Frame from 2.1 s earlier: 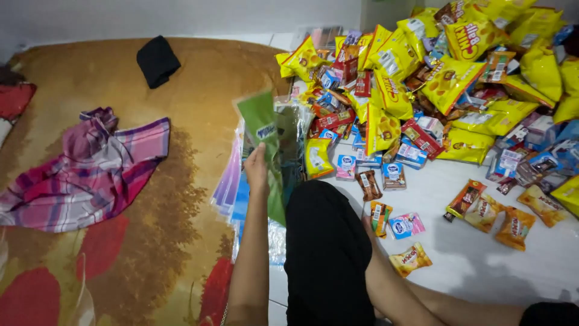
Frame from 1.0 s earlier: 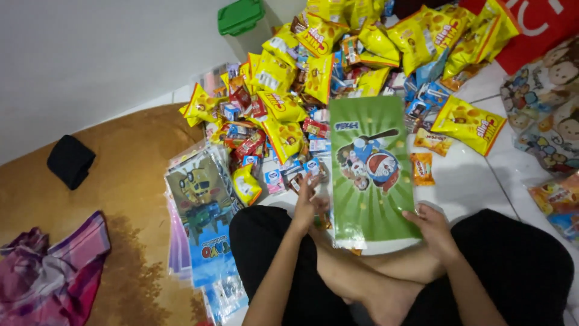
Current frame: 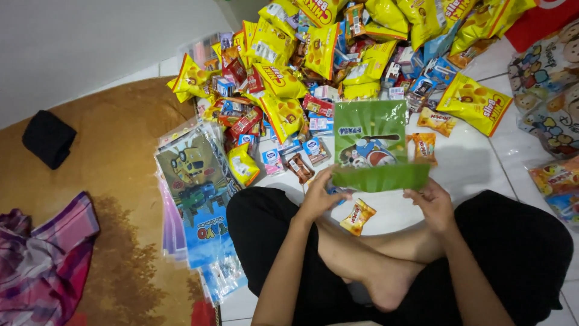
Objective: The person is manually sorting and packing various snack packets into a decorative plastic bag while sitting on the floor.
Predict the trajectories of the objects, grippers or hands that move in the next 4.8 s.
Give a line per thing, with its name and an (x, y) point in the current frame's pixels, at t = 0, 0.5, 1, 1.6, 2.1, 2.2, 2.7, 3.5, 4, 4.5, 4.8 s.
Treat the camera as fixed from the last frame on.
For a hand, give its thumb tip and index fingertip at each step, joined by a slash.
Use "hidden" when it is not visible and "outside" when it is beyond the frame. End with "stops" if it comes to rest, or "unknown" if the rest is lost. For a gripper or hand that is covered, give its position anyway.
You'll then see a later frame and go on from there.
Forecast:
green Doraemon plastic bag: (373, 152) (380, 158) (379, 159) (381, 163) (385, 160) (388, 159) (385, 158) (390, 156) stops
small blue and brown milk carton: (316, 149) (316, 149) (316, 149) (316, 149) (316, 149) (316, 149) (317, 147) (361, 178) (396, 203) (393, 197) (393, 197)
left hand: (353, 198)/(343, 169) (344, 190)/(339, 174) (348, 195)/(343, 176) (347, 193)/(359, 191) (356, 200)/(369, 172) (369, 191)/(373, 169) (329, 157)/(323, 147) (395, 203)/(393, 191) (402, 189)/(382, 181) (352, 188)/(349, 186) (359, 212)/(352, 203)
right hand: (407, 190)/(413, 178) (406, 193)/(409, 185) (404, 198)/(409, 195) (397, 201)/(408, 199) (401, 194)/(398, 190) (402, 191)/(396, 185) (404, 191)/(397, 177) (411, 203)/(401, 177) (411, 206)/(404, 177) (415, 203)/(413, 170) (414, 204)/(410, 174)

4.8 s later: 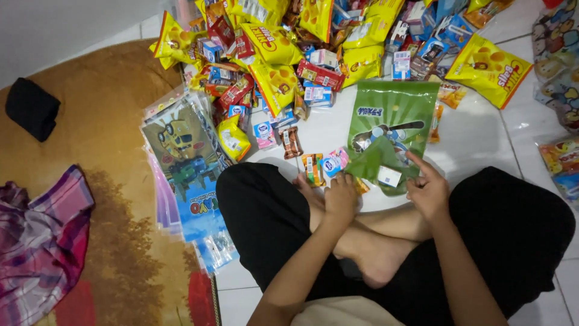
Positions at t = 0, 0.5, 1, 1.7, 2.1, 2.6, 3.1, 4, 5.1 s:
small yellow-orange snack packet: (358, 186) (351, 164) (394, 157) (378, 152) stops
red snack packet: (320, 75) (320, 75) (320, 75) (320, 75) (320, 75) (320, 75) (320, 75) (320, 75) (378, 117)
left hand: (355, 189)/(347, 179) (366, 175)/(343, 148) (389, 151)/(386, 149) (357, 160)/(360, 158) (337, 138)/(339, 124) (285, 139)/(262, 126) (306, 145)/(288, 139) (315, 107)/(320, 89) (387, 124)/(379, 109)
right hand: (412, 182)/(410, 151) (416, 183)/(397, 183) (410, 183)/(412, 154) (412, 182)/(415, 148) (412, 179)/(417, 150) (412, 182)/(404, 158) (414, 180)/(406, 158) (412, 182)/(400, 172) (411, 173)/(409, 155)

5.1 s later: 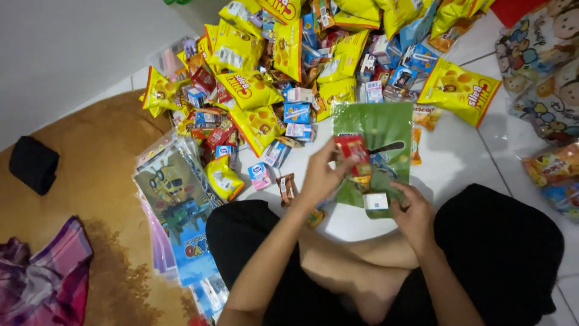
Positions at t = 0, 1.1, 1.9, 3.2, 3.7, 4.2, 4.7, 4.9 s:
red snack packet: (353, 154) (371, 182) (375, 173) stops
thin orange-brown snack stick: hidden hidden hidden hidden (214, 108) (194, 125) (353, 179) (374, 181)
left hand: (362, 160)/(353, 146) (369, 198)/(368, 174) (260, 169)/(259, 164) (236, 144)/(222, 130) (234, 117)/(229, 107) (198, 121)/(198, 122) (333, 175)/(331, 174) (373, 177)/(367, 177)
right hand: (396, 201)/(392, 184) (397, 207)/(393, 180) (406, 208)/(398, 182) (409, 208)/(407, 185) unknown

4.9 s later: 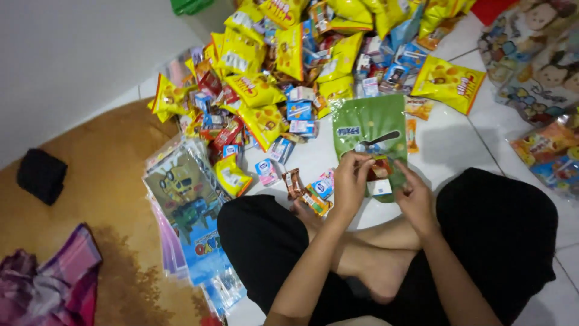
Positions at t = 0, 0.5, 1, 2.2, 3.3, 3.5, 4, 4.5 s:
green Doraemon plastic bag: (371, 143) (374, 140) (371, 145) (375, 147) (382, 146) (366, 142) (366, 142) (373, 147)
thin orange-brown snack stick: (375, 163) (386, 172) (367, 166) hidden hidden hidden hidden hidden
small dark brown snack packet: hidden hidden hidden hidden hidden hidden (283, 139) (373, 164)
yellow Chiki Balls bag: (263, 124) (263, 124) (263, 124) (273, 121) (301, 154) stops
left hand: (374, 159)/(368, 160) (385, 173)/(383, 174) (276, 161)/(283, 153) (277, 128)/(266, 108) (269, 129)/(271, 116) (268, 127)/(270, 123) (269, 139)/(275, 140) (369, 162)/(366, 161)
right hand: (399, 191)/(396, 160) (401, 189)/(398, 158) (396, 188)/(392, 156) (405, 184)/(409, 161) (409, 191)/(409, 167) (395, 185)/(390, 160) (393, 184)/(391, 160) (399, 184)/(396, 164)

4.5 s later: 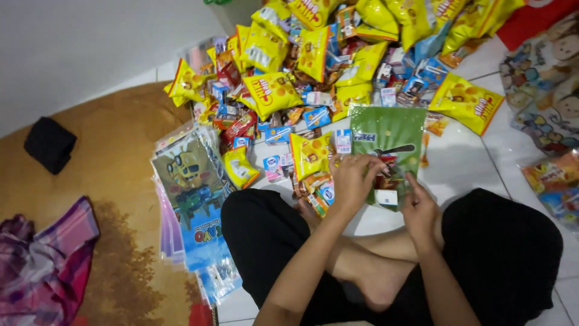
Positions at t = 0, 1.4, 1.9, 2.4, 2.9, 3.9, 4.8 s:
small dark brown snack packet: (386, 170) (386, 184) (386, 184) hidden hidden hidden hidden
yellow Chiki Balls bag: (311, 154) (311, 154) (319, 145) (394, 176) (380, 178) (384, 185) (382, 185)
left hand: (385, 166)/(381, 165) (286, 161)/(288, 149) (320, 156)/(306, 147) (381, 184)/(383, 158) (361, 175)/(374, 158) (353, 184)/(352, 179) (353, 182)/(353, 170)
right hand: (409, 194)/(408, 173) (410, 198)/(408, 175) (407, 191)/(407, 170) (402, 197)/(409, 184) (413, 192)/(416, 176) (414, 190)/(416, 184) (415, 190)/(418, 184)

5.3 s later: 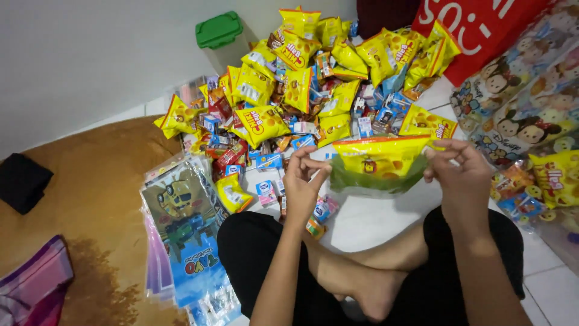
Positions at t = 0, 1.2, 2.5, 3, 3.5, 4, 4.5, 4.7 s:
green Doraemon plastic bag: (378, 174) (450, 138) hidden hidden hidden (490, 174) stops
yellow Chiki Balls bag: (380, 158) (441, 165) hidden hidden hidden hidden hidden hidden
blue Tayo plastic bag: (184, 227) (184, 227) (176, 235) (174, 234) (156, 225) (241, 269) (239, 325) (244, 275)
left hand: (329, 166)/(316, 149) (280, 189)/(262, 178) (234, 218)/(196, 217) (214, 230)/(185, 227) (157, 229)/(164, 227) (191, 289)/(193, 258) (221, 321)/(174, 299) (226, 288)/(208, 265)
right hand: (428, 149)/(434, 145) (464, 141)/(464, 152) unknown

